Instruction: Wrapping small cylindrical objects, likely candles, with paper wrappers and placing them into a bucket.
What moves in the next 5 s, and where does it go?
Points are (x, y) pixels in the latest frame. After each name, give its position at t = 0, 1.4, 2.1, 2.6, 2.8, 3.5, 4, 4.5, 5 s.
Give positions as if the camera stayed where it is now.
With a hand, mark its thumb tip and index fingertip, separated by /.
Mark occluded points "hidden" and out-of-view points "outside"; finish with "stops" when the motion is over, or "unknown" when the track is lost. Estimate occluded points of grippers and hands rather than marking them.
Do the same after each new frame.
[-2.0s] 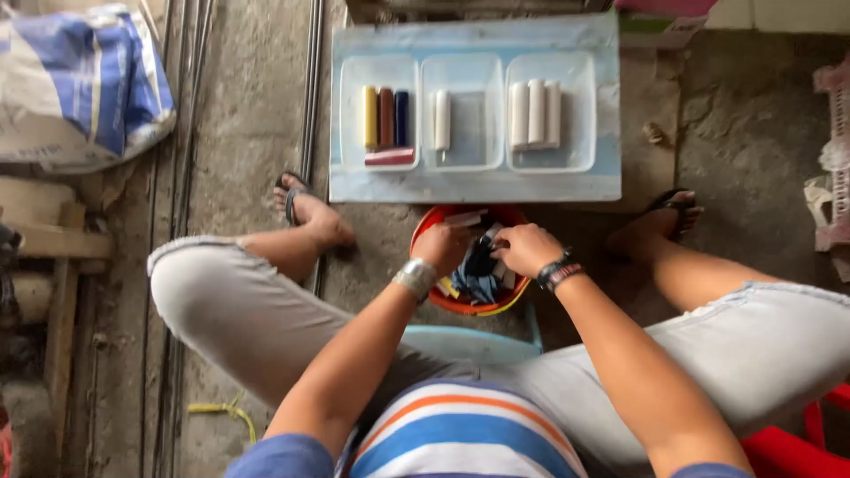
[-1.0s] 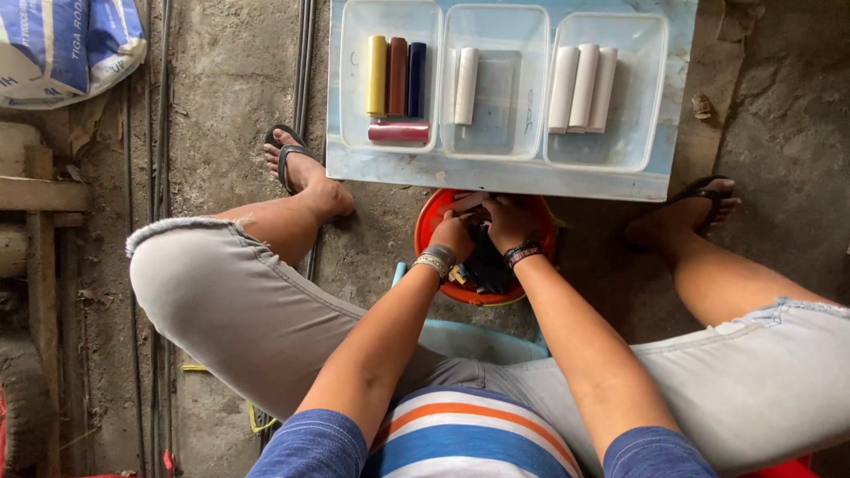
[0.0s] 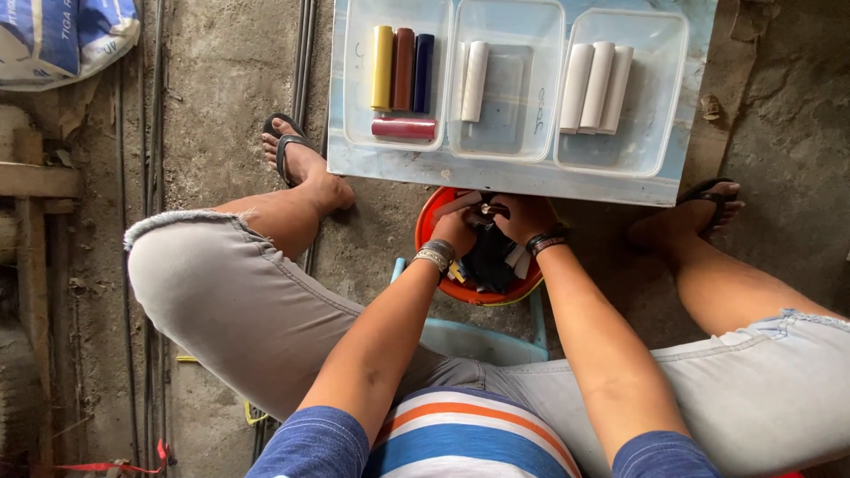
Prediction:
dark red tube: hidden hidden hidden (495, 214) (493, 221) (493, 215) (485, 209) (475, 209) (467, 203)
left hand: (478, 229)/(477, 210) (481, 232)/(485, 216) (471, 232)/(475, 218) (483, 244)/(487, 236) (492, 249)/(498, 244) (492, 232)/(485, 227) (493, 232)/(483, 228) (483, 231)/(477, 225) (467, 221)/(462, 220)
right hand: (493, 212)/(495, 201) (496, 229)/(492, 215) (503, 218)/(504, 210) (509, 206)/(509, 200) (518, 198)/(519, 205) (509, 210)/(521, 192) (508, 208)/(518, 201) (492, 253)/(489, 238) (492, 262)/(503, 264)

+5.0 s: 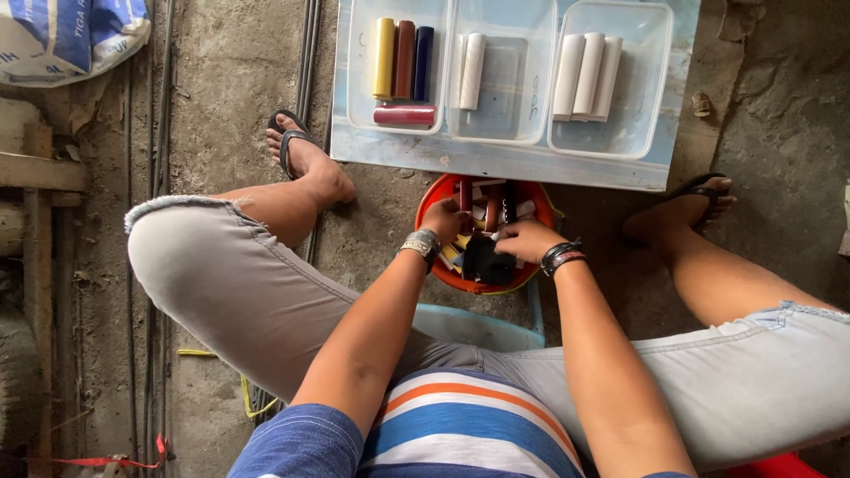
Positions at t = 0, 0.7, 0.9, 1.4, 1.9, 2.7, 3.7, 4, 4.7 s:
blue-gray cloth: (487, 263) (487, 263) (487, 263) (487, 263) (493, 264) (535, 239) (515, 228) (516, 225) (528, 218)
brown tube: (491, 214) (490, 213) (490, 209) (484, 208) (470, 201) (488, 198) (499, 213) (500, 213) (506, 208)
left hand: (466, 213)/(461, 213) (456, 218)/(451, 212) (457, 224)/(452, 215) (455, 215)/(447, 212) (474, 214)/(468, 211) (500, 229)/(498, 222) (496, 210)/(508, 226) stops
right hand: (490, 248)/(501, 252) (489, 227)/(496, 232) (479, 224)/(491, 230) (485, 234)/(490, 235) (485, 248)/(492, 245) (542, 234)/(546, 190) (498, 227)/(509, 204) (502, 223)/(510, 201) (519, 210)/(530, 188)

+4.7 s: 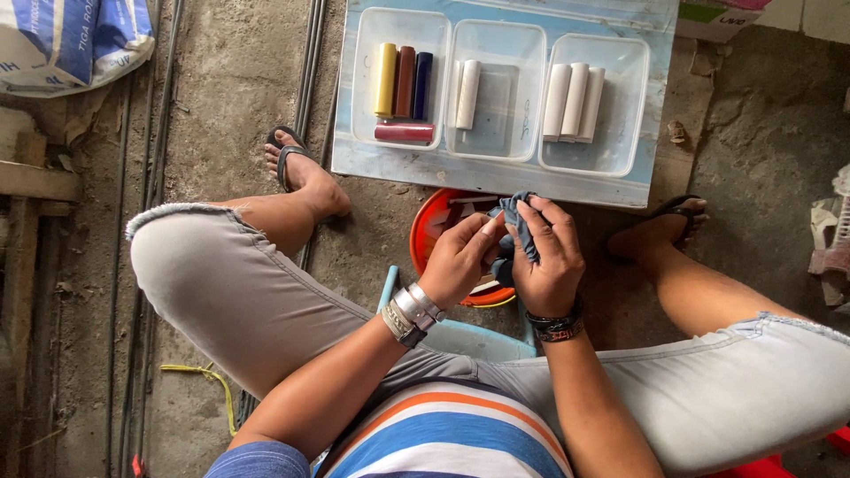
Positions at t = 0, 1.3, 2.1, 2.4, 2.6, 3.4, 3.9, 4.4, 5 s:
blue-gray cloth: (518, 231) (506, 246) (510, 241) (515, 239) (524, 238) (511, 241) stops
left hand: (494, 223)/(503, 242) (488, 214)/(498, 233) (493, 218)/(501, 232) (490, 221)/(502, 231) (493, 219)/(506, 228) (488, 213)/(500, 229) (489, 217)/(502, 228) (494, 230)/(497, 220) (498, 234)/(498, 237)
right hand: (510, 225)/(520, 205) (495, 228)/(500, 215) (511, 221)/(514, 207) (519, 215)/(523, 204) (539, 211)/(544, 199) (505, 229)/(506, 214) (521, 220)/(523, 205) (529, 222)/(530, 209) (511, 224)/(510, 211)

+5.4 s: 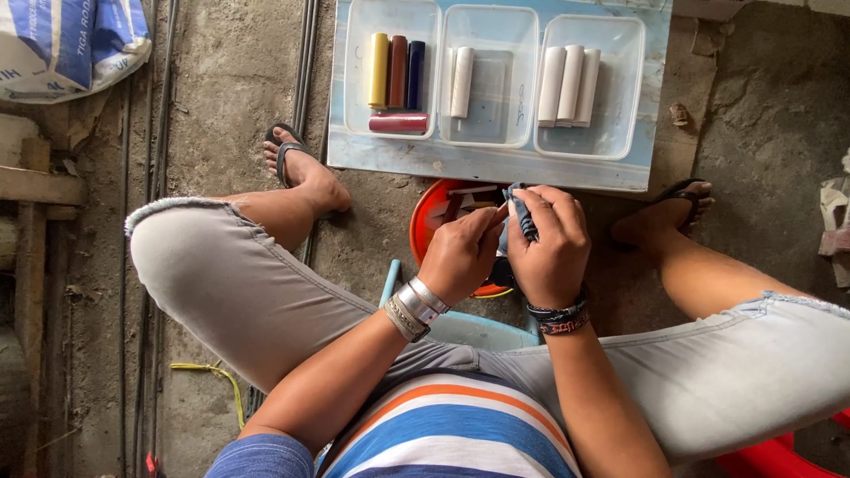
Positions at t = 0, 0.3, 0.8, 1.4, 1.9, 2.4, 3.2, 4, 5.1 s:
blue-gray cloth: (518, 222) (523, 222) (522, 222) (502, 233) (502, 237) (520, 244) (511, 265) (521, 249) (490, 233)
brown tube: (498, 216) (502, 214) (500, 211) (490, 201) (497, 208) (498, 223) (454, 182) (483, 200) hidden
left hand: (501, 221)/(503, 223) (497, 226)/(503, 223) (496, 225)/(499, 219) (487, 216)/(494, 210) (481, 224)/(494, 222) (498, 237)/(503, 227) (470, 192)/(475, 197) (492, 223)/(497, 217) (507, 238)/(502, 237)
right hand: (520, 206)/(518, 191) (527, 204)/(525, 188) (527, 205)/(527, 190) (503, 217)/(502, 206) (491, 222)/(490, 212) (507, 216)/(508, 199) (491, 222)/(497, 213) (527, 203)/(544, 202) (497, 220)/(496, 197)

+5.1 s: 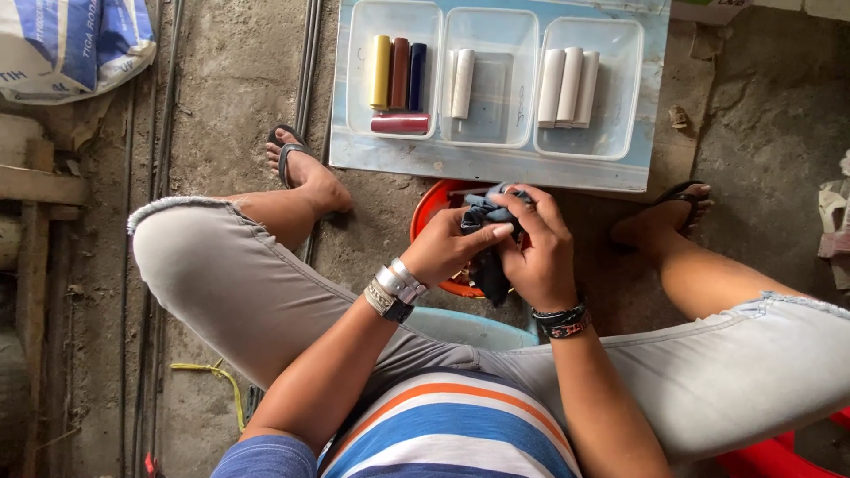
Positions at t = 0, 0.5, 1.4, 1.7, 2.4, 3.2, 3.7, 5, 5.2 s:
blue-gray cloth: (489, 232) (502, 227) (498, 225) (495, 229) (501, 235) (513, 235) (503, 231) (489, 264) (493, 243)
brown tube: hidden hidden (509, 196) hidden hidden (503, 224) (491, 220) (499, 204) (503, 199)
left hand: (505, 237)/(501, 236) (496, 240)/(506, 240) (502, 239)/(507, 236) (481, 244)/(492, 241) (493, 256)/(502, 243) (498, 237)/(513, 237) (486, 227)/(503, 227) (463, 210)/(491, 233) (464, 210)/(488, 241)
right hand: (496, 220)/(495, 197) (521, 204)/(525, 190) (503, 220)/(502, 213) (480, 230)/(486, 205) (521, 206)/(523, 201) (549, 198)/(537, 193) (504, 213)/(525, 190) (469, 241)/(470, 225) (486, 223)/(492, 209)

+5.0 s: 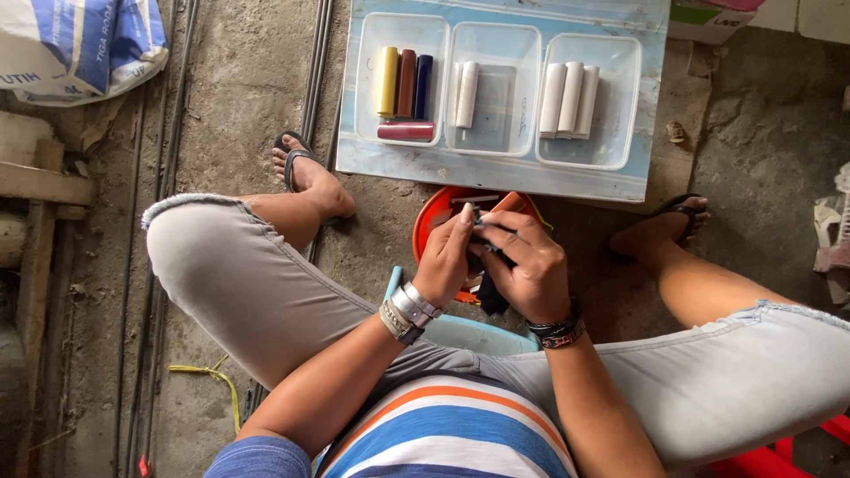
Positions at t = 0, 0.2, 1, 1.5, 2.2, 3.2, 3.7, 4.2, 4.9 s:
blue-gray cloth: (490, 266) (494, 245) (516, 236) (511, 247) (499, 258) (493, 279) (501, 264) (510, 257) (489, 272)
brown tube: (501, 208) (505, 203) (500, 211) (502, 202) (486, 209) (493, 215) (489, 219) (485, 230) (480, 215)
left hand: (465, 213)/(493, 237) (467, 213)/(490, 244) (487, 217)/(499, 230) (496, 208)/(500, 221) (477, 201)/(480, 220) (486, 212)/(501, 183) (482, 210)/(502, 194) (484, 204)/(506, 194) (457, 187)/(490, 187)
right hand: (472, 244)/(473, 228) (488, 226)/(494, 213) (516, 208)/(525, 202) (518, 208)/(519, 199) (487, 232)/(489, 220) (477, 263)/(473, 252) (489, 239)/(487, 227) (507, 217)/(508, 208) (477, 243)/(477, 232)

